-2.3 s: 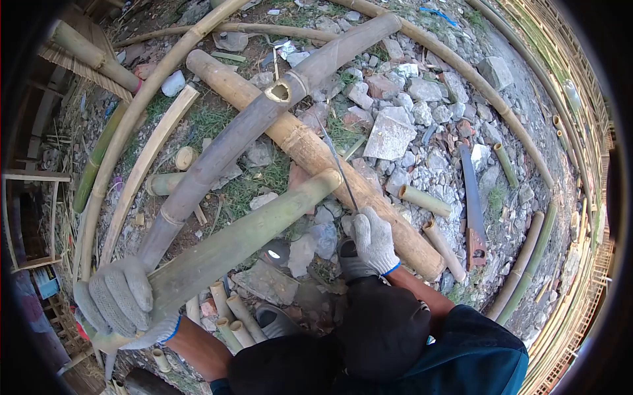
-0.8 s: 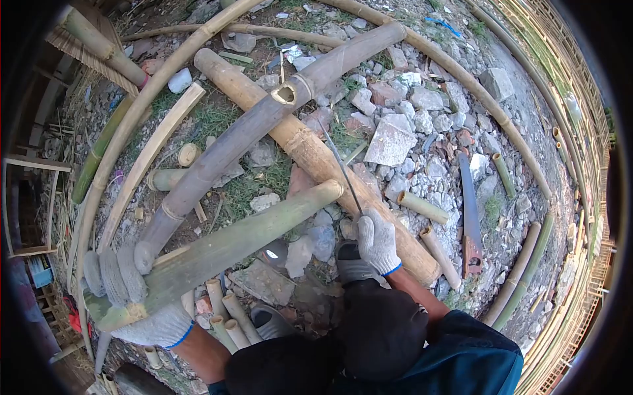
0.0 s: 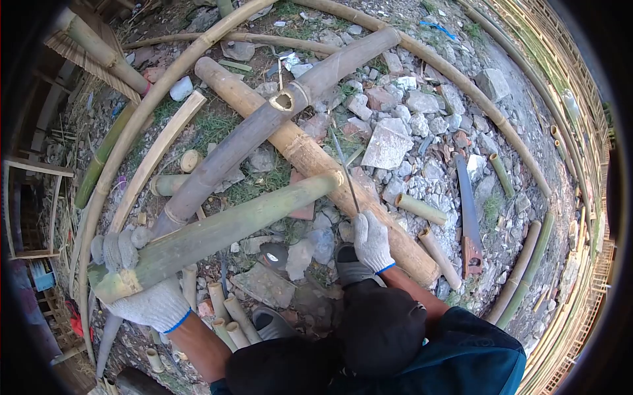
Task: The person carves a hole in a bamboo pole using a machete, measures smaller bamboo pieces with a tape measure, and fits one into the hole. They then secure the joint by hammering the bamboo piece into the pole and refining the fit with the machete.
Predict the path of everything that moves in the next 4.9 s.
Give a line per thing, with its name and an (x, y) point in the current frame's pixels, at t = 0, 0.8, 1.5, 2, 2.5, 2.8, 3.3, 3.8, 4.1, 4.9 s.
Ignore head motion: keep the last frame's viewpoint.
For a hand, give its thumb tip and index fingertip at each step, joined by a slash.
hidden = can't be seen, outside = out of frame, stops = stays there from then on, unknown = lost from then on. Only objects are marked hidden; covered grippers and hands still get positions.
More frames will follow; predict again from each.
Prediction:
short green bamboo piece with a stripped patch: (223, 231) (219, 228) (227, 245) (236, 254) (220, 258) (213, 241) (217, 222) stops
machete: (346, 171) (348, 168) (349, 172) (345, 178) (340, 184) (340, 184) (342, 165) (346, 163) (345, 165) (340, 162)
left hand: (89, 259)/(99, 254) (93, 256)/(101, 258) (83, 273)/(106, 291) (85, 292)/(122, 319) (88, 331)/(103, 265) (92, 270)/(107, 252) (100, 262)/(104, 234) (100, 265)/(102, 237) (105, 264)/(99, 231) (133, 243)/(108, 235)

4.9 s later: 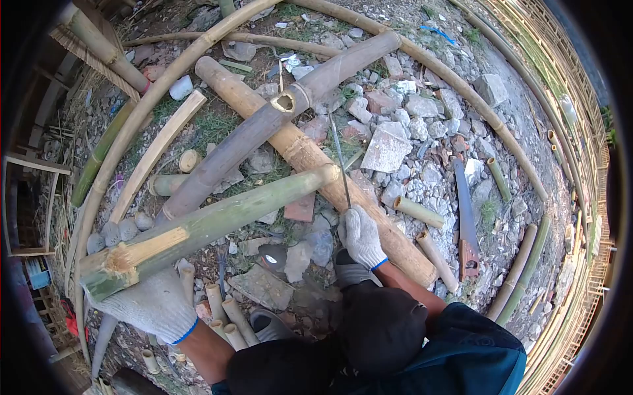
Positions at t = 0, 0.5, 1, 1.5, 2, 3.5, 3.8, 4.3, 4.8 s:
short green bamboo piece with a stripped patch: (215, 222) (220, 232) (221, 239) (228, 241) (229, 246) (194, 223) (145, 170) (218, 3) (253, 0)
machete: (341, 165) (345, 166) (341, 169) (351, 167) (348, 175) (385, 166) (381, 169) (373, 173) (373, 174)
left hand: (133, 243)/(107, 234) (100, 291)/(100, 237) (102, 289)/(108, 250) (103, 296)/(108, 259) (103, 289)/(105, 259) (91, 284)/(94, 265) (23, 229)/(39, 202) unknown
right hand: (350, 213)/(347, 216) (352, 211)/(346, 227) (348, 210)/(344, 230) (354, 214)/(349, 234) (356, 211)/(347, 237) (388, 197)/(403, 186) (384, 205)/(404, 186) (384, 207)/(398, 190) (384, 207)/(399, 189)

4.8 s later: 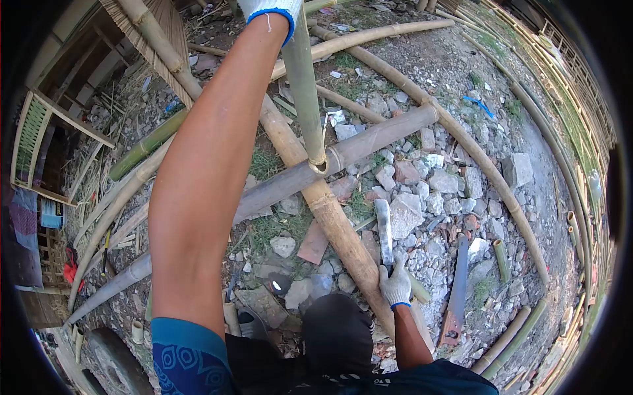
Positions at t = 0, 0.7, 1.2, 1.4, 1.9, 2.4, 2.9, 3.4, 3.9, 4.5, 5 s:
short green bamboo piece with a stripped patch: (304, 87) (300, 89) outside (303, 62) (224, 227) (233, 261) (230, 248) (230, 248) (230, 248) (216, 252) (248, 98)
hammer with yellow and black handle: (106, 247) (106, 247) (106, 247) (106, 247) (106, 247) (106, 247) (107, 248) (118, 260) (275, 239) (366, 283) (381, 265)
left hand: outside outside (342, 0)/outside (251, 136)/(227, 81) (138, 263)/(138, 254) (107, 268)/(97, 268) (106, 261)/(105, 267) (93, 283)/(101, 286) (227, 292)/(236, 286) (190, 254)/(190, 242) (252, 89)/(237, 79)
right hand: (382, 269)/(400, 256) (383, 267)/(399, 256) (385, 232)/(400, 218) (314, 203)/(329, 167) (208, 241)/(196, 229) (214, 269)/(204, 255) (207, 257)/(197, 244) (210, 260)/(205, 250) (241, 245)/(238, 246) (357, 290)/(361, 279) (374, 279)/(381, 267)

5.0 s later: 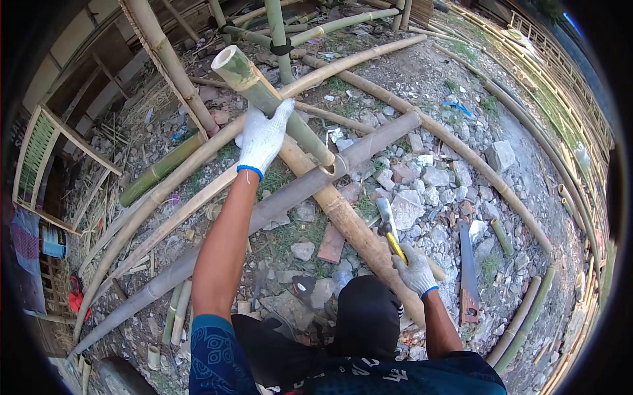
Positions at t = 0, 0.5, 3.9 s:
short green bamboo piece with a stripped patch: (280, 111) (330, 93) (317, 101)
hammer with yellow and black handle: (396, 247) (442, 167) (463, 38)
left hand: (290, 101)/(271, 96) (350, 73)/(323, 60) (333, 98)/(313, 83)
right hand: (393, 257)/(396, 247) (442, 177)/(439, 169) (381, 22)/(377, 21)

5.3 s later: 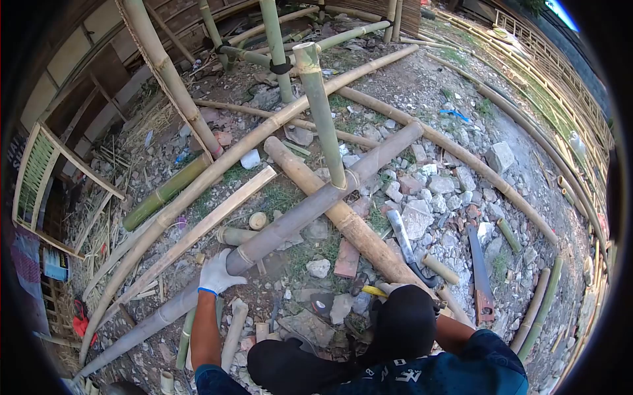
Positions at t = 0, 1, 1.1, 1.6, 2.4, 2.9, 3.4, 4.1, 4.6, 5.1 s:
short green bamboo piece with a stripped patch: (322, 118) (393, 93) (397, 96) (402, 94) (416, 92) (418, 92) (428, 100) (444, 106) (427, 95) (425, 97)
long gray bamboo pole with a carved hole: (277, 234) (310, 214) (319, 211) (312, 220) (313, 221) (313, 222) (314, 223) (318, 222) (318, 223) (325, 201)
left hand: (245, 282)/(227, 250) (269, 266)/(251, 245) (282, 258)/(265, 239) (298, 251)/(279, 230) (295, 252)/(279, 224) (296, 250)/(281, 225) (297, 252)/(280, 230) (296, 253)/(280, 230) (296, 254)/(279, 232) (303, 254)/(285, 237)
right hand: (383, 299)/(382, 290) (370, 293)/(372, 283) (371, 293)/(372, 283) (368, 291)/(371, 281) (403, 91)/(419, 89) (406, 85)/(425, 87) (414, 206)/(425, 197) (445, 62)/(456, 65) (418, 49)/(418, 55) (408, 48)/(408, 54)

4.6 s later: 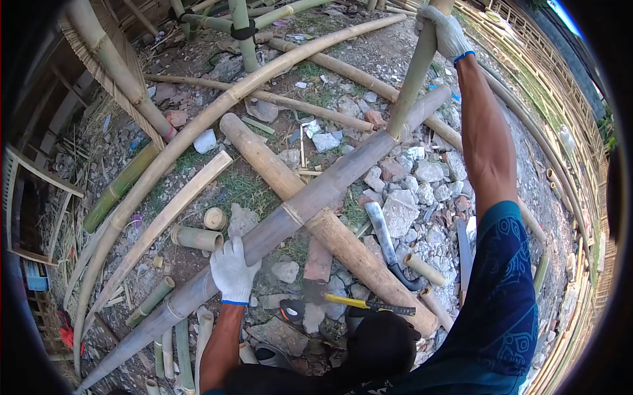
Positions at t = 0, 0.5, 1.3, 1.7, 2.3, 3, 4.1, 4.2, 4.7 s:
short green bamboo piece with a stripped patch: (418, 67) (410, 68) (413, 64) (412, 69) (408, 70) (421, 67) (435, 69) stops
long gray bamboo pole with a carved hole: (282, 223) (284, 220) (292, 216) (287, 228) (281, 229) (280, 217) (289, 213) stops
left hand: (257, 262)/(235, 238) (264, 266)/(243, 244) (265, 267)/(244, 247) (265, 265)/(242, 247) (264, 267)/(242, 247) (264, 252)/(242, 231) stops
right hand: (422, 9)/(421, 17) (409, 6)/(407, 14) (401, 19)/(404, 25) (403, 31)/(429, 32) (346, 271)/(357, 251) (293, 194)/(298, 205) (399, 115)/(416, 107) (387, 175)/(403, 155) (385, 259)/(393, 257)

